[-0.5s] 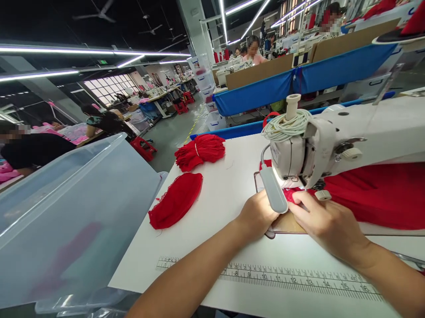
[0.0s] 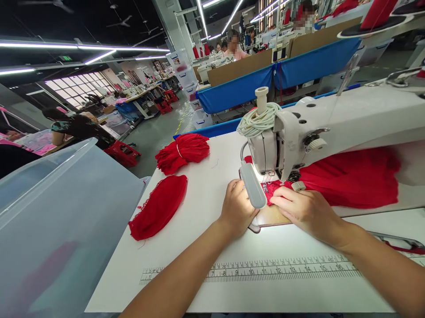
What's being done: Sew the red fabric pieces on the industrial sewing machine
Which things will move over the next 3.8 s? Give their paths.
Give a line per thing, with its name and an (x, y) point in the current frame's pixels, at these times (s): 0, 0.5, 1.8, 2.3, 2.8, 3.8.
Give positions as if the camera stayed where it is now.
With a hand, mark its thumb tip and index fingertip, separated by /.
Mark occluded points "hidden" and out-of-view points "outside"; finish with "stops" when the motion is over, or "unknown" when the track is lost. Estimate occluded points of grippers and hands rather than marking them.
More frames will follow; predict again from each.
left hand: (259, 197)/(261, 203) (259, 208)/(265, 212) unknown

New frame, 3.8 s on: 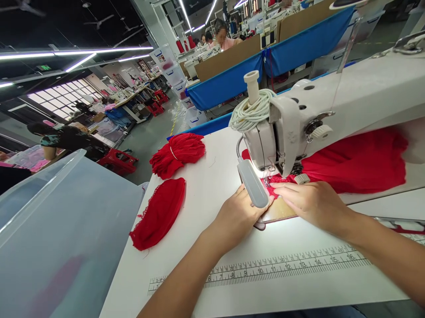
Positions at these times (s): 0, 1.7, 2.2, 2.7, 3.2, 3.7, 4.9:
left hand: (264, 207)/(275, 199) (263, 203)/(273, 199) (262, 202)/(274, 190) (265, 203)/(275, 192) (262, 203)/(276, 188) (261, 203)/(272, 191) (261, 205)/(274, 192)

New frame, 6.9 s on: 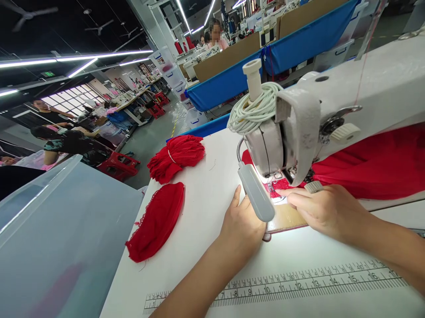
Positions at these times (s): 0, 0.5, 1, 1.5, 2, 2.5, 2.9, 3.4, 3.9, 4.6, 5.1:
red gathered fabric piece: (275, 185) (273, 186) (270, 185) (268, 182) (268, 183) (249, 159) (249, 158) (249, 157) (249, 158) (240, 181) (216, 257)
left hand: (259, 213)/(270, 203) (260, 212)/(268, 204) (263, 210)/(270, 200) (261, 208)/(268, 198) (270, 211)/(268, 198) (269, 212)/(267, 201) (272, 213)/(268, 203) (273, 214)/(268, 203) (274, 216)/(267, 203) (255, 232)/(246, 216) (219, 254)/(229, 264)
right hand: (307, 200)/(300, 212) (308, 200)/(306, 213) (306, 199)/(305, 212) (305, 199)/(304, 210) (303, 196)/(303, 208) (298, 188)/(307, 200) (308, 189)/(309, 197) (306, 188)/(307, 197) (295, 186)/(305, 200) (298, 199)/(288, 199) (295, 241)/(291, 237)

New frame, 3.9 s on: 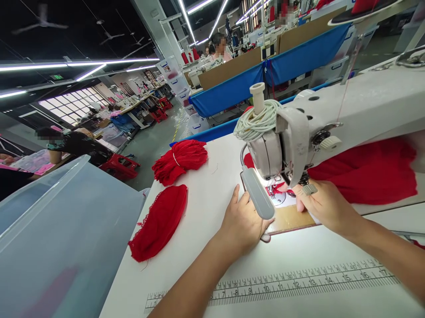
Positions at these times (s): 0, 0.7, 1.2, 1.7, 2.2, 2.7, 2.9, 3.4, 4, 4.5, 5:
red gathered fabric piece: (250, 163) (242, 184) (220, 252) (276, 270) (276, 264) stops
red and black thread snips: (410, 238) (410, 238) (410, 238) (410, 238) (410, 238) (410, 238) (410, 238) (410, 238) (410, 238) (410, 238) outside
left hand: (274, 217)/(267, 206) (256, 233)/(247, 218) (224, 248)/(232, 258) (271, 226)/(270, 229) (267, 227)/(273, 231) (268, 225)/(273, 229) (268, 227)/(272, 230) (276, 233)/(275, 231) (274, 234)/(275, 231) (272, 228)/(273, 230) (276, 236)/(271, 226)
right hand: (293, 189)/(303, 202) (295, 201)/(286, 202) (293, 237)/(289, 235) (293, 235)/(294, 236) (297, 229)/(294, 231) (294, 235)/(290, 230) (298, 237)/(294, 240) (298, 239)/(289, 234) (292, 228)/(293, 235) (334, 233)/(330, 232) (400, 252)/(401, 242)

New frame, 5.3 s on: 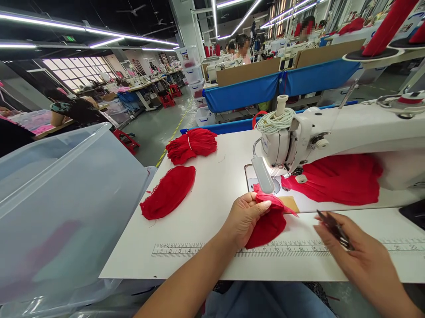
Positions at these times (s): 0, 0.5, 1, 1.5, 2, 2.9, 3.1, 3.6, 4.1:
red and black thread snips: (335, 230) (304, 214) (285, 206) (304, 209) (319, 217) (344, 230) stops
left hand: (275, 202)/(270, 202) (276, 203)/(270, 200) (276, 203)/(271, 200) (273, 202)/(268, 199) (275, 202)/(270, 201) (272, 200)/(270, 200) (271, 199)/(267, 200) (261, 194)/(261, 194) (258, 187)/(251, 202)
right hand: (317, 228)/(317, 221) (285, 202)/(287, 212) (287, 210)/(283, 195) (305, 218)/(300, 199) (311, 219)/(301, 211) (283, 198)/(280, 201) (285, 200)/(282, 204) (283, 202)/(283, 202) (278, 204)/(267, 196)

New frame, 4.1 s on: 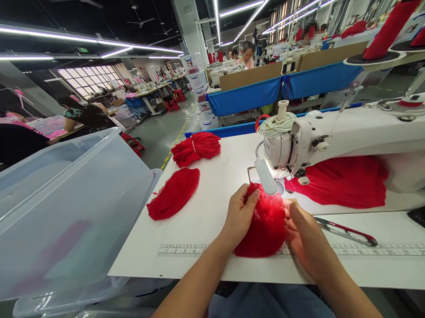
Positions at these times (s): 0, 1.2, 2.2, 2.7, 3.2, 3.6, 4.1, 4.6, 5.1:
red gathered fabric piece: (264, 225) (263, 227) (261, 227) (266, 226) (273, 230) (272, 232) (271, 231) (268, 229) (263, 260)
left hand: (260, 188)/(254, 203) (273, 189)/(268, 196) (273, 187)/(277, 184) (274, 190)/(275, 188) (269, 200)/(263, 200) (273, 219)/(267, 203) (261, 199)/(260, 204) (248, 203)/(266, 202) (286, 228)/(282, 231)
right hand: (280, 204)/(269, 197) (278, 213)/(273, 202) (274, 208)/(273, 199) (282, 209)/(280, 198) (295, 206)/(296, 203) (289, 204)/(287, 202) (290, 208)/(287, 200) (284, 219)/(283, 198) (279, 220)/(274, 205)

